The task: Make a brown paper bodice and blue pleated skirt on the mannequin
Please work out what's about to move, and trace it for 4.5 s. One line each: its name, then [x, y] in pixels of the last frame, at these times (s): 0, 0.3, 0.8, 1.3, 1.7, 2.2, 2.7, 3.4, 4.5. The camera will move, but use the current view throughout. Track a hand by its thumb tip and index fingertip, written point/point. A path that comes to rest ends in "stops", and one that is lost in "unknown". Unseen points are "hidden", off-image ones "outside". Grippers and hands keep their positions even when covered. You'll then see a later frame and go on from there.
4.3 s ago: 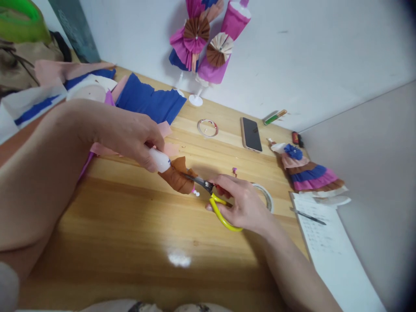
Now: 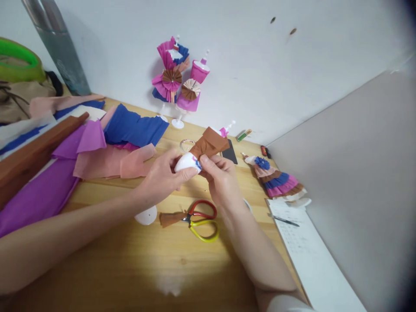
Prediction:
small white mannequin with brown paper bodice: [196, 158] [196, 160] [194, 160] [190, 153] [199, 155] [199, 161] [199, 165] [200, 164] [208, 180]
left hand: [200, 169]/[186, 168] [201, 163]/[186, 171] [188, 147]/[188, 169] [199, 169]/[189, 148] [196, 165]/[193, 145] [199, 163]/[199, 161] [205, 173]/[197, 179] [204, 177]/[211, 162] [210, 193]/[205, 191]
right hand: [198, 156]/[196, 165] [197, 158]/[197, 173] [206, 156]/[192, 169] [196, 171]/[192, 156] [206, 161]/[199, 154] [204, 162]/[195, 161] [205, 169]/[195, 172] [203, 172]/[200, 177] [253, 173]/[251, 167]

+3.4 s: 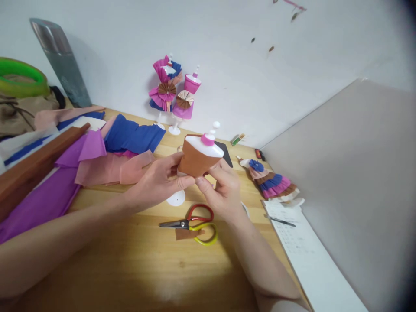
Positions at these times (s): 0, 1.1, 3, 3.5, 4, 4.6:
small white mannequin with brown paper bodice: [194, 167] [200, 181] [216, 194] [196, 171] [200, 182] [201, 182]
left hand: [198, 180]/[204, 166] [202, 193]/[198, 192] [209, 199]/[201, 200] [197, 185]/[196, 176] [196, 195]/[200, 191] [198, 195]/[198, 194]
right hand: [196, 175]/[194, 179] [237, 174]/[235, 168] [247, 204]/[252, 188] [230, 167]/[226, 148] [223, 188]/[230, 171] [231, 190]/[231, 172]

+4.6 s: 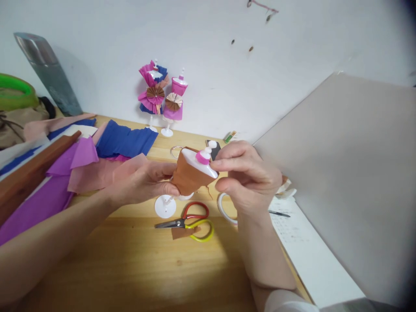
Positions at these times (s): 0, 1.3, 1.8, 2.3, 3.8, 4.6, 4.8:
small white mannequin with brown paper bodice: [187, 179] [179, 159] [167, 192] [162, 201] stops
peach crepe paper: [106, 174] [106, 174] [106, 174] [106, 174] [105, 177] [127, 183] [127, 183]
left hand: [186, 192]/[187, 192] [180, 170]/[180, 149] [177, 199]/[169, 196] [162, 205]/[149, 211] [141, 182]/[136, 182] [154, 155]/[146, 153] [142, 143]/[139, 144]
right hand: [211, 184]/[210, 167] [168, 180]/[170, 164] [190, 215]/[195, 217] [174, 203]/[166, 203] [167, 220]/[175, 231] [163, 225]/[171, 236] [171, 209]/[183, 222]

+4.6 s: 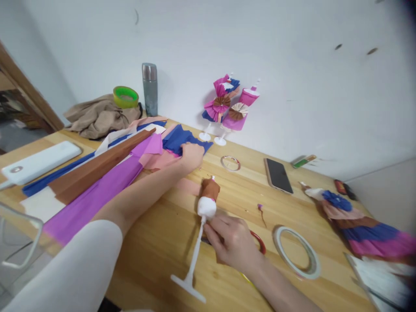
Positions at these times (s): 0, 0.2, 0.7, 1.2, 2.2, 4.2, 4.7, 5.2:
blue pleated crepe paper: [184, 140] [184, 136] [225, 114] [228, 158] [231, 159] hidden hidden hidden
left hand: [207, 157]/[199, 152] [199, 142]/[196, 142] [221, 124]/[228, 121] [244, 152]/[241, 156] [238, 156]/[237, 151] unknown
right hand: [209, 223]/[213, 238] [223, 209]/[233, 228] [257, 140]/[242, 143] [237, 161]/[236, 153] [245, 159]/[243, 151] [232, 258]/[229, 265] [260, 214]/[259, 218] [248, 207]/[239, 206]

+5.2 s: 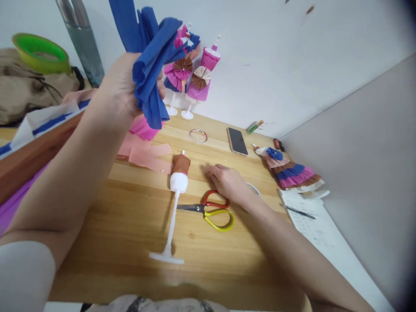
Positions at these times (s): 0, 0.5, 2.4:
blue pleated crepe paper: hidden [154, 59] [145, 120]
right hand: [214, 174]/[207, 174] [175, 144]/[171, 143] [182, 138]/[175, 139]

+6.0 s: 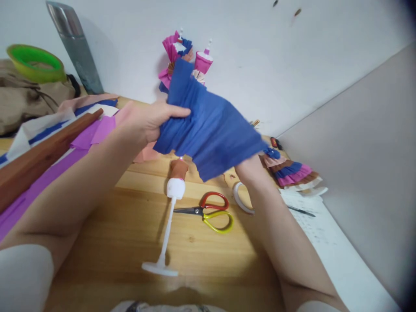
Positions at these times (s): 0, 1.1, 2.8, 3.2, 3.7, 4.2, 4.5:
blue pleated crepe paper: [205, 126] [190, 115] [193, 116] [193, 113] [192, 111] stops
white tape roll: [246, 198] [248, 201] [233, 193] stops
small purple flower with brown stem: hidden [223, 176] hidden hidden [234, 159] [239, 170] [243, 175]
left hand: [191, 114]/[193, 105] [203, 113]/[210, 98] [202, 122]/[209, 109] [203, 124]/[210, 108] [201, 121]/[210, 99] [201, 119]/[210, 107] [200, 117]/[208, 105]
right hand: [218, 145]/[218, 154] [236, 192]/[232, 194] unknown

